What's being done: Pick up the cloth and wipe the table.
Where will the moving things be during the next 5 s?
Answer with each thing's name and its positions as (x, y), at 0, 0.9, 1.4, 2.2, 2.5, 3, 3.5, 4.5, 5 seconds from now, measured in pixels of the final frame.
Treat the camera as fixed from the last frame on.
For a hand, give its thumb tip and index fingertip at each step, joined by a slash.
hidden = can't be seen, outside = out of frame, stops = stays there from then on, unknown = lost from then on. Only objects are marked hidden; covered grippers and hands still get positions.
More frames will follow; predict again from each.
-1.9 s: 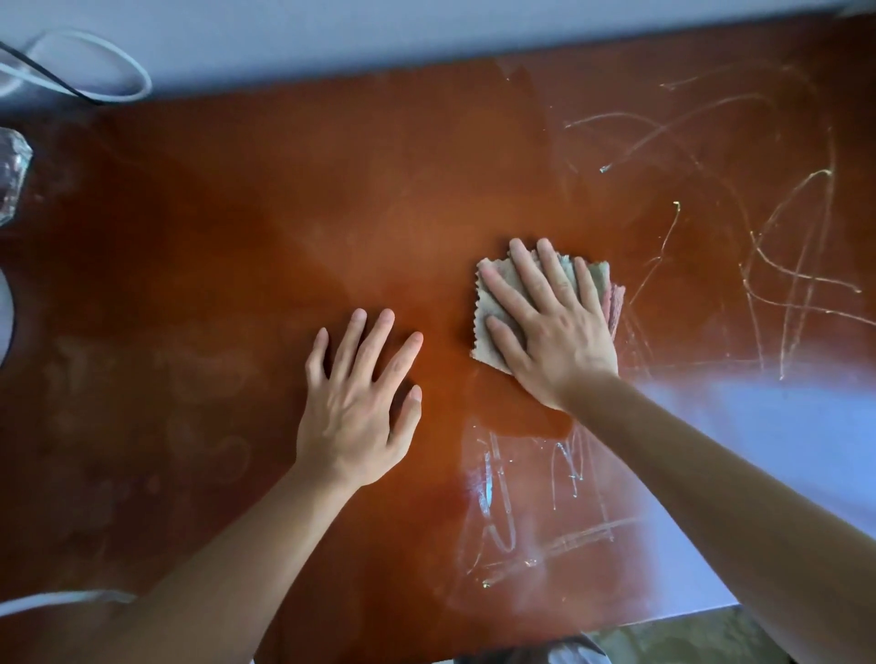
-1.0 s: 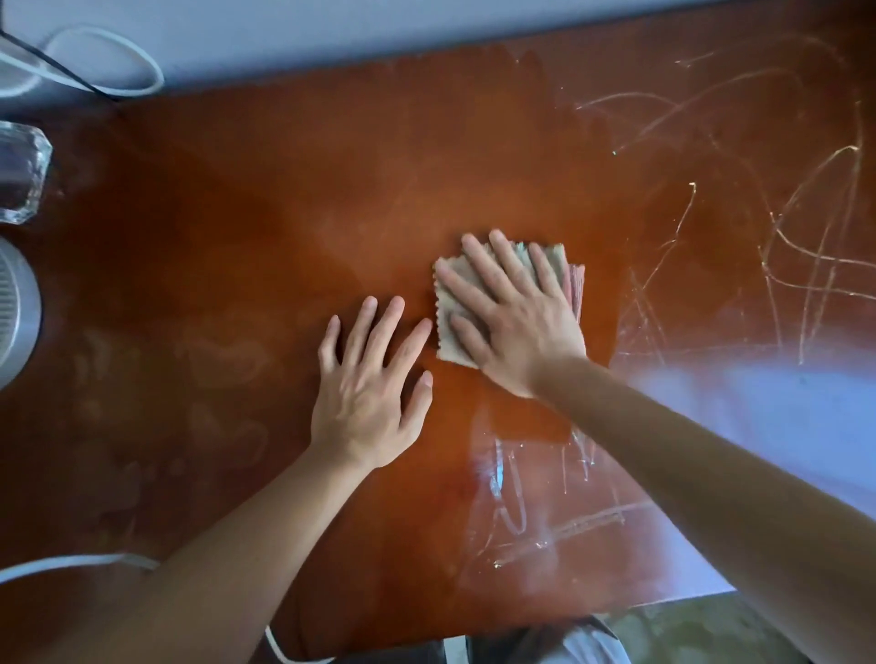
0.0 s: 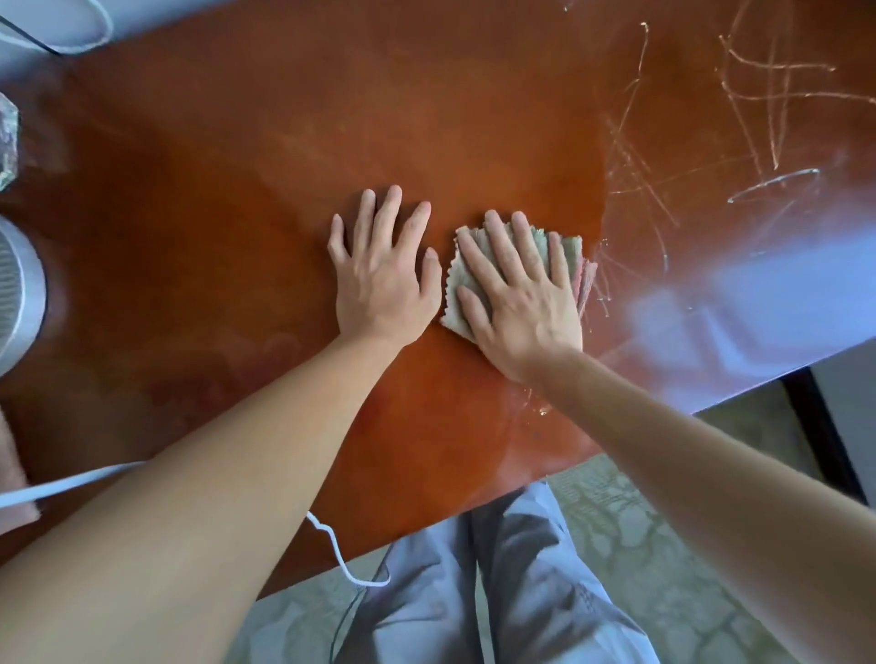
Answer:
folded green and pink cloth: (517, 288) (484, 443) (529, 425) (559, 400) (665, 320) (675, 296) (596, 294) (563, 218) (642, 135)
left hand: (425, 249)/(418, 205) (478, 264)/(470, 217) (491, 274)/(482, 223) (493, 274)/(480, 225) (495, 275)/(481, 225) (494, 276)/(481, 226) (488, 277)/(479, 228) (484, 275)/(478, 231) (504, 174)/(490, 128)
right hand: (468, 287)/(472, 234) (439, 452)/(432, 395) (482, 413)/(493, 359) (512, 397)/(512, 343) (616, 305)/(631, 256) (625, 282)/(629, 234) (547, 286)/(550, 237) (522, 212)/(524, 166) (599, 133)/(591, 89)

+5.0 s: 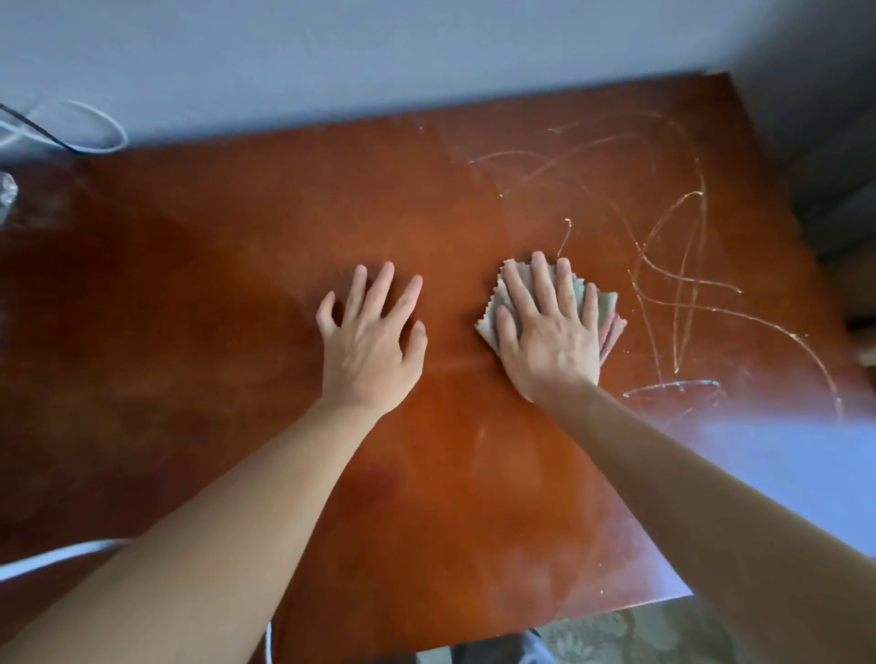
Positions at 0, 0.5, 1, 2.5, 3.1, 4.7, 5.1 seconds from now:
folded green and pink cloth: (549, 314) (548, 280) (550, 239) (496, 176) (525, 151) (358, 149) (398, 161)
left hand: (416, 322)/(413, 279) (415, 307)/(406, 271) (413, 307)/(408, 272) (416, 308)/(407, 271) (378, 249)/(374, 216) (379, 248)/(362, 208) (382, 250)/(366, 217)
right hand: (507, 305)/(511, 263) (505, 273)/(503, 233) (507, 234)/(505, 196) (456, 170)/(461, 134) (485, 145)/(491, 112) (321, 154)/(307, 132) (357, 164)/(355, 134)

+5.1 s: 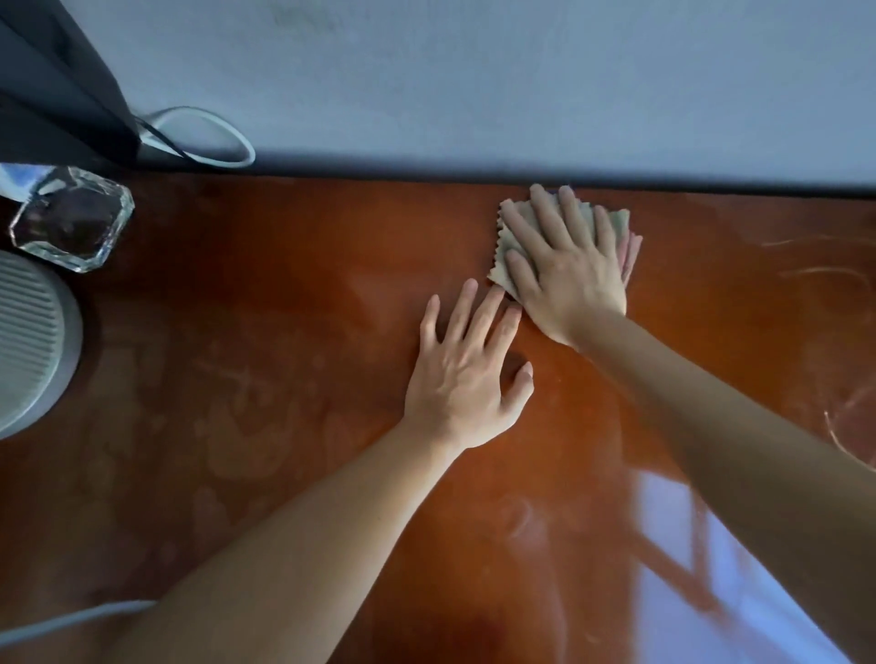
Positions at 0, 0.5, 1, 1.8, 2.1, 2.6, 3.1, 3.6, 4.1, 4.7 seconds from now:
folded green and pink cloth: (563, 253) (702, 257) (756, 288) (756, 237) (758, 304) (784, 246) (743, 250) (747, 257) (860, 254) outside
left hand: (527, 362)/(509, 307) (525, 359)/(507, 307) (686, 344)/(668, 290) (710, 343)/(677, 290) (705, 346)/(669, 301) (708, 341)/(670, 291) (710, 342)/(667, 293) (702, 341)/(662, 294) (704, 341)/(665, 291) (726, 374)/(698, 323)
right hand: (516, 249)/(515, 204) (656, 240)/(654, 197) (715, 278)/(700, 231) (717, 229)/(703, 185) (720, 305)/(693, 258) (745, 238)/(726, 193) (709, 243)/(693, 197) (712, 246)/(700, 202) (825, 230)/(820, 189) outside

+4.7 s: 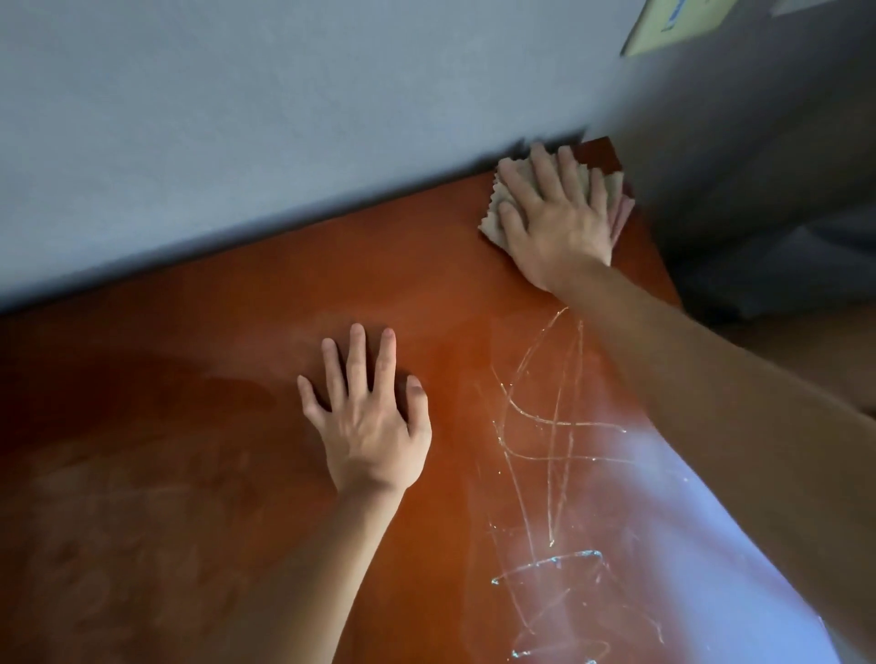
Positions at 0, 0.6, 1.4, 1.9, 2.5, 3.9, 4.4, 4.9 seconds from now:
folded green and pink cloth: (554, 209) (510, 278) (497, 330) (499, 385) (516, 412) (642, 437) (585, 486) (529, 533)
left hand: (406, 377)/(381, 335) (403, 376)/(378, 333) (403, 376)/(381, 330) (402, 377)/(377, 333) (401, 376)/(377, 331) (392, 509)/(380, 454) stops
right hand: (504, 201)/(505, 161) (461, 275)/(454, 231) (452, 334)/(437, 288) (450, 399)/(436, 352) (467, 421)/(454, 372) (591, 424)/(587, 372) (533, 481)/(526, 424) (472, 532)/(478, 471)

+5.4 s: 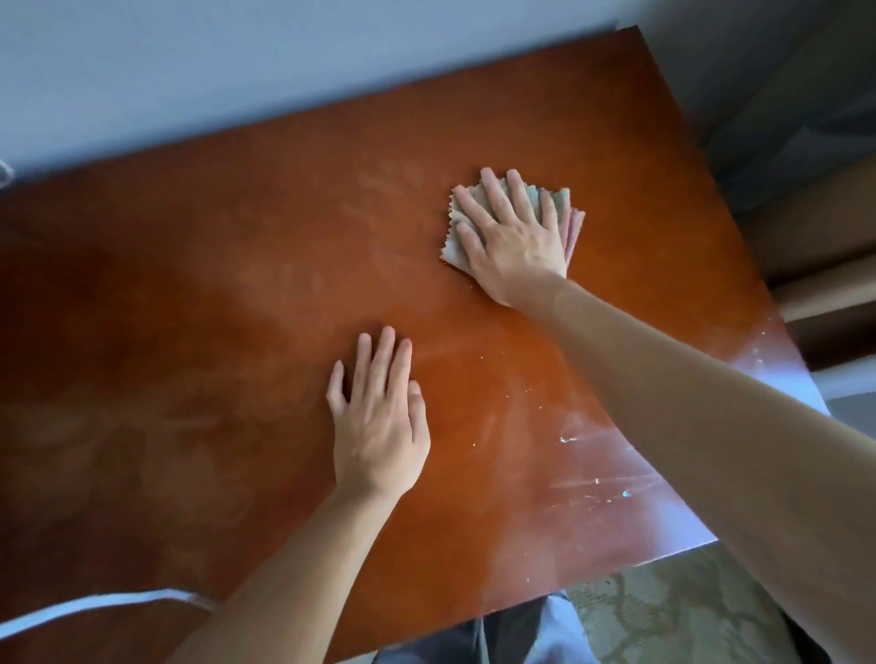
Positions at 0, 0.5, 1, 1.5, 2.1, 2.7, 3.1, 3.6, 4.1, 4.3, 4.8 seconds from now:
folded green and pink cloth: (511, 233) (479, 272) (494, 453) (488, 475) (467, 528) (526, 533) (679, 496) (664, 471) (614, 452) (680, 420) (687, 465)
left hand: (410, 379)/(399, 341) (400, 384)/(394, 347) (402, 380)/(389, 342) (406, 383)/(397, 345) (424, 395)/(406, 347) (492, 411)/(473, 358) (492, 415)/(472, 362) (489, 417)/(471, 363) (487, 413)/(470, 361) (488, 413)/(472, 361) (525, 417)/(520, 364)
right hand: (463, 221)/(461, 188) (434, 274)/(423, 236) (443, 468)/(432, 418) (438, 483)/(430, 428) (419, 535)/(420, 470) (480, 532)/(495, 471) (628, 485)/(636, 430) (614, 459)/(616, 406) (566, 444)/(567, 390) (634, 402)/(642, 355) (636, 449)/(642, 397)

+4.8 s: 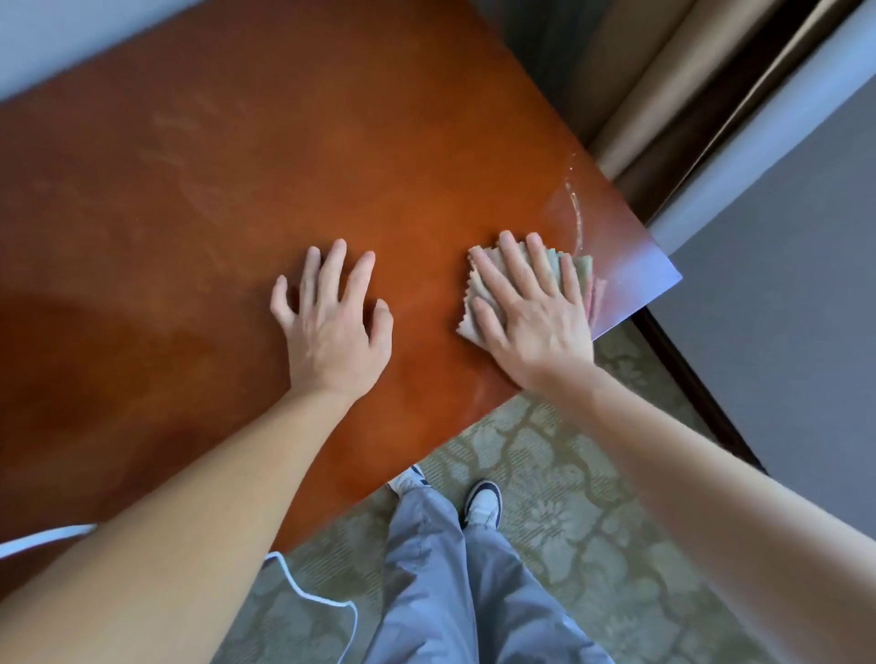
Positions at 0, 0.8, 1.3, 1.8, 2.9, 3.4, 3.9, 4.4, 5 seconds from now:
folded green and pink cloth: (530, 300) (596, 221) (562, 164) (572, 218) (541, 352) (571, 286) (328, 427) outside outside
left hand: (374, 300)/(361, 256) (428, 280)/(415, 238) (429, 281)/(414, 239) (428, 282)/(413, 241) (431, 279)/(414, 238) (433, 280)/(417, 239) (238, 416)/(245, 376) outside outside
right hand: (481, 299)/(481, 255) (552, 210)/(559, 171) (523, 155)/(525, 118) (524, 217)/(521, 174) (502, 353)/(502, 307) (524, 284)/(529, 238) (272, 447)/(273, 386) outside outside

